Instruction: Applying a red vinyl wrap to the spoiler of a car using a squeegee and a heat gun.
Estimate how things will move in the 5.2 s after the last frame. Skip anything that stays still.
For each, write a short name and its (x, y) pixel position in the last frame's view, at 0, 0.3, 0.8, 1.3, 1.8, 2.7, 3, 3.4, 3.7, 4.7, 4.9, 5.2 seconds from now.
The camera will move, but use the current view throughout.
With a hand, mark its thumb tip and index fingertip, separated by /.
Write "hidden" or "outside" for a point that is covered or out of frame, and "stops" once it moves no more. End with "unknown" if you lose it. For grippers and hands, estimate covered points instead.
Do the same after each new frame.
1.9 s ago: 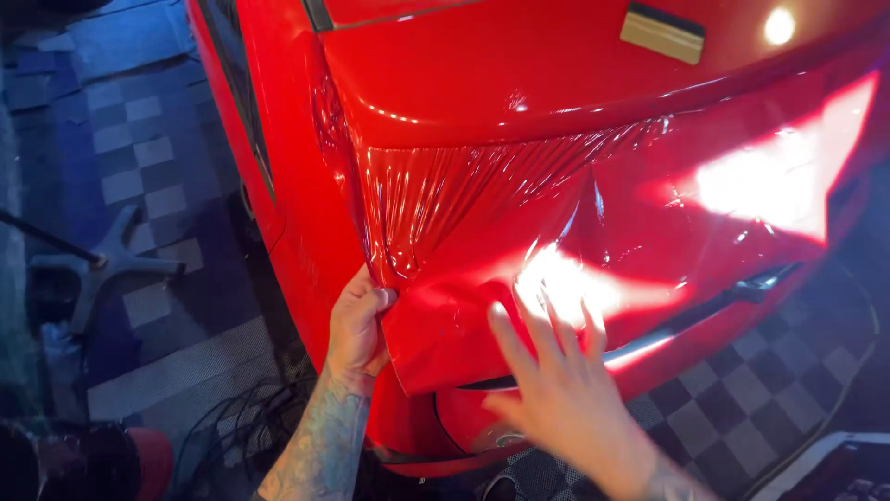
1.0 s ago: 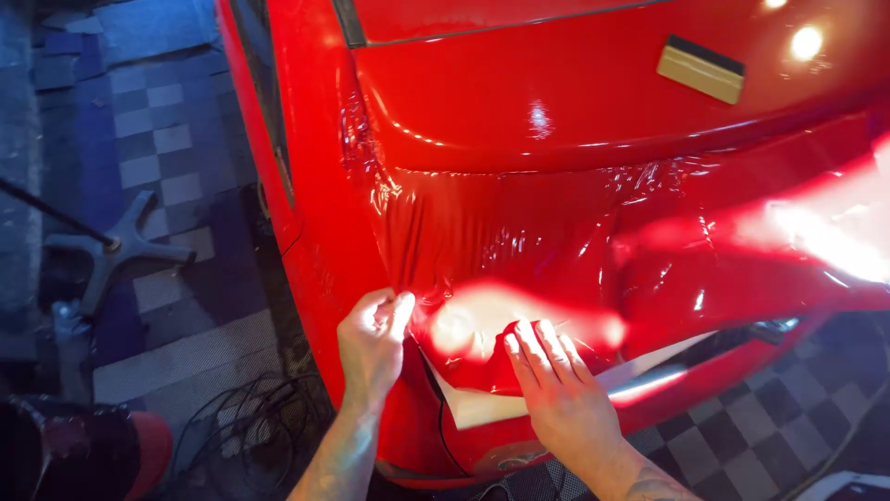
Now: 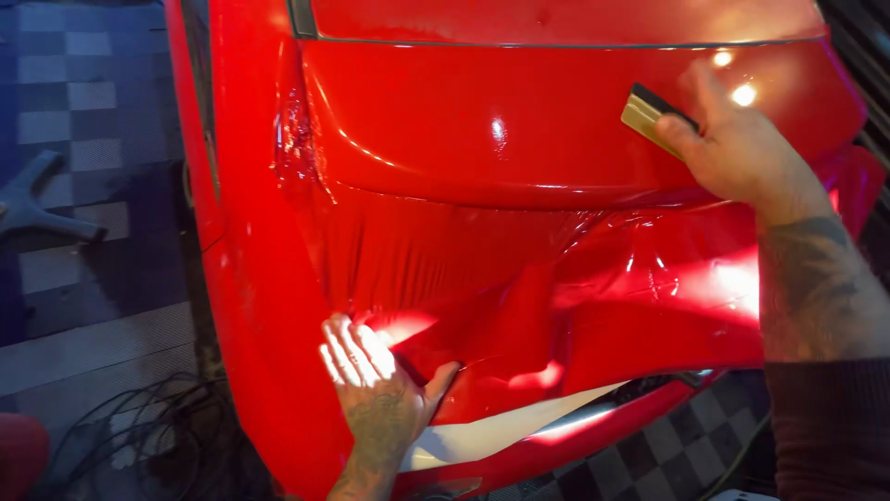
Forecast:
gold squeegee with black felt edge: (659, 121) (676, 111) (570, 111) (457, 159) (437, 168) (413, 167) (405, 166) (392, 163) (385, 163) (351, 144) (334, 154) (329, 155)
red vinyl wrap sheet: (542, 299) (546, 291) (539, 285) (527, 284) (529, 283) (531, 280) (528, 283) (535, 288) (537, 293) (535, 284) stops
left hand: (455, 362)/(358, 322) (453, 357)/(361, 317) (458, 351)/(363, 308) (458, 351)/(367, 300) (459, 353)/(368, 300) (456, 355)/(367, 300) (456, 352)/(367, 299) (457, 355)/(372, 299) (457, 353)/(372, 301) (463, 349)/(377, 299) stops
right hand: (662, 127)/(687, 84) (668, 119)/(681, 87) (571, 116)/(571, 81) (462, 167)/(473, 149) (454, 175)/(460, 161) (432, 175)/(439, 163) (424, 175)/(438, 164) (414, 175)/(432, 163) (404, 174)/(425, 161) (366, 154)/(390, 131) (358, 161)/(377, 140) (354, 165)/(368, 143)

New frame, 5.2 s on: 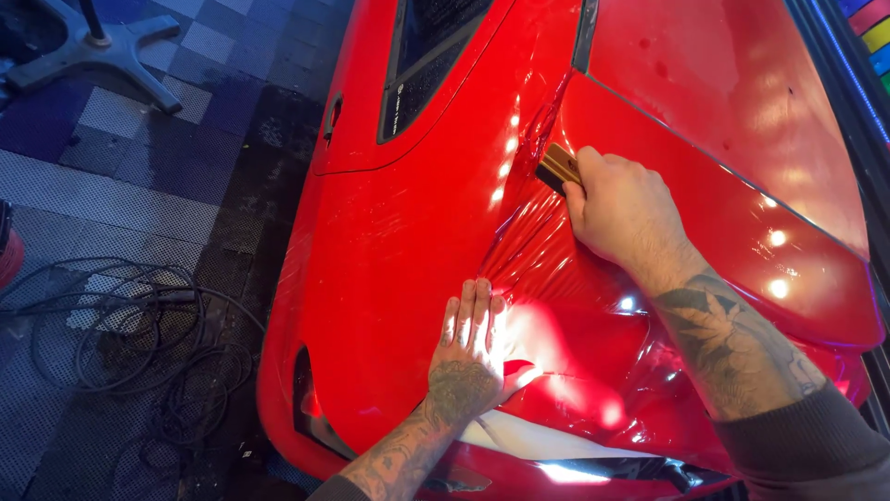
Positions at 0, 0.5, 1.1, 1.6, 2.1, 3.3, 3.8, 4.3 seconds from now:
gold squeegee with black felt edge: (562, 170) (576, 187) (604, 204) (625, 219) (683, 235) (748, 280) (685, 278) (692, 277)
left hand: (535, 372)/(492, 294) (536, 371)/(492, 295) (535, 372)/(493, 295) (527, 368)/(493, 292) (513, 361)/(478, 293) (480, 345)/(468, 323) (484, 350)/(477, 331) (481, 348)/(477, 337)
right hand: (570, 185)/(590, 176) (583, 204)/(601, 196) (611, 223)/(628, 213) (629, 240)/(649, 233) (676, 250)/(693, 241) (731, 289)/(757, 266) (685, 291)/(692, 279) (688, 288)/(696, 278)

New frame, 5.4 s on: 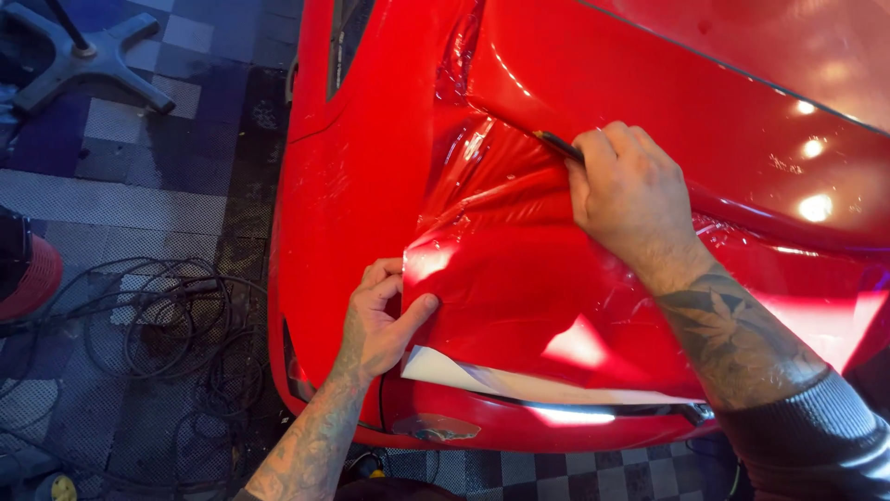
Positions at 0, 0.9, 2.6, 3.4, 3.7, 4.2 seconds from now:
gold squeegee with black felt edge: (562, 146) (524, 122) hidden (750, 178) (715, 188) (720, 193)
red vinyl wrap sheet: (598, 285) (602, 282) (564, 276) stops
left hand: (431, 302)/(425, 292) (433, 306)/(430, 292) (695, 212)/(724, 172) (704, 183)/(721, 157) (679, 187)/(700, 177) (673, 191)/(699, 178)
right hand: (572, 165)/(583, 154) (536, 143)/(551, 132) unknown

